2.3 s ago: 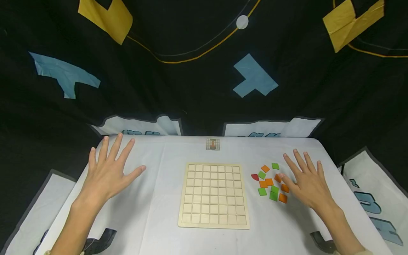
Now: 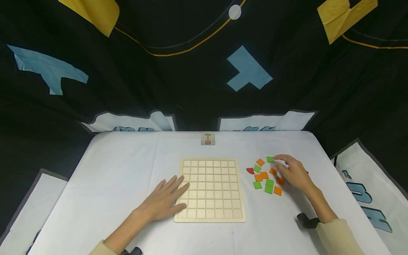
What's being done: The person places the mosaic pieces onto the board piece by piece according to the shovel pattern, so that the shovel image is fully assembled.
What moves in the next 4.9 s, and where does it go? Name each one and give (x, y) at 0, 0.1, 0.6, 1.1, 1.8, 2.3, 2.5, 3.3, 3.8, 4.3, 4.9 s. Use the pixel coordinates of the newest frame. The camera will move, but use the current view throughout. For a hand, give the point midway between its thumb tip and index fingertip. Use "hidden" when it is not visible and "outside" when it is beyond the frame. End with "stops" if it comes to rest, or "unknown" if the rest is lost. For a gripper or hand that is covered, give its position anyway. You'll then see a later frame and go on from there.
green square tile: (270, 159) (270, 159) (271, 159) (271, 158) (251, 156) (231, 156) (225, 159) (217, 162) stops
right hand: (269, 160) (268, 159) (265, 158) (266, 159) (246, 156) (226, 157) (220, 159) (213, 162) stops

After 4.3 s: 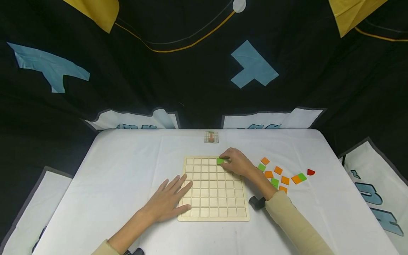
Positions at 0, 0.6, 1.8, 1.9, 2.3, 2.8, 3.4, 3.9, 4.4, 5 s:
green square tile: (261, 167) (261, 167) hidden hidden (261, 167) (262, 167) (247, 161) (220, 159) (217, 160) (215, 161)
right hand: (215, 161) (216, 161) (239, 159) (245, 159) (255, 166) (257, 167) (241, 160) (216, 159) (212, 159) (210, 161)

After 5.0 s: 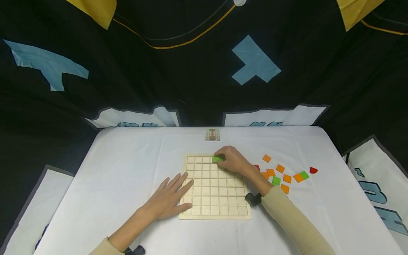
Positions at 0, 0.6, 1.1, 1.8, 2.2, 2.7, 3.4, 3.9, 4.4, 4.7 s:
green square tile: (305, 175) (305, 175) (305, 175) (305, 175) (305, 175) (305, 176) (303, 175) (293, 167) (264, 159) (246, 155)
right hand: (210, 159) (209, 159) (217, 156) (269, 161) (290, 169) (296, 177) (297, 176) (287, 167) (258, 159) (240, 155)

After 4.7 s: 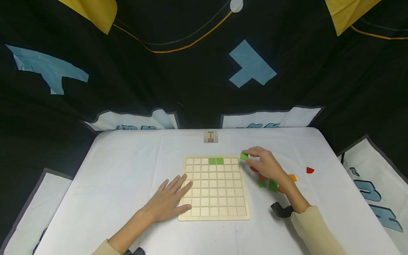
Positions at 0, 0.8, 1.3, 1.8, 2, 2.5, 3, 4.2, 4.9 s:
green square tile: (244, 156) (210, 159) (207, 160) stops
right hand: (238, 156) (204, 159) (201, 160) stops

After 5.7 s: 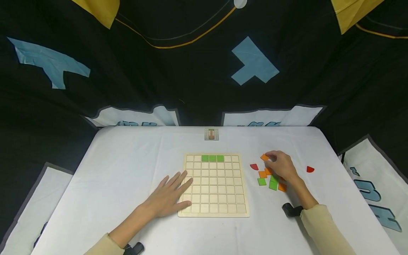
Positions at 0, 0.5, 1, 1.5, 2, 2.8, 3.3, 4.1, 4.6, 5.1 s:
orange square tile: (265, 157) (259, 155) (238, 159) (220, 162) (215, 164) stops
right hand: (260, 158) (254, 156) (233, 158) (216, 161) (211, 164) (210, 164) (209, 164) (219, 162) (245, 162) (267, 164)

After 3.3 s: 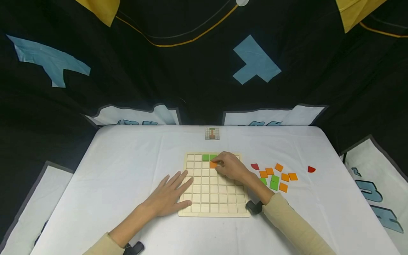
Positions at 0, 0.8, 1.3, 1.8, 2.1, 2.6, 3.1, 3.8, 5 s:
orange square tile: (279, 167) (279, 167) (279, 167) (279, 167) (279, 168) (278, 167) (279, 167) (267, 165) (221, 169)
right hand: (210, 163) (220, 162) (246, 161) (268, 164) (272, 167) (273, 168) (273, 167) (263, 165) (217, 167)

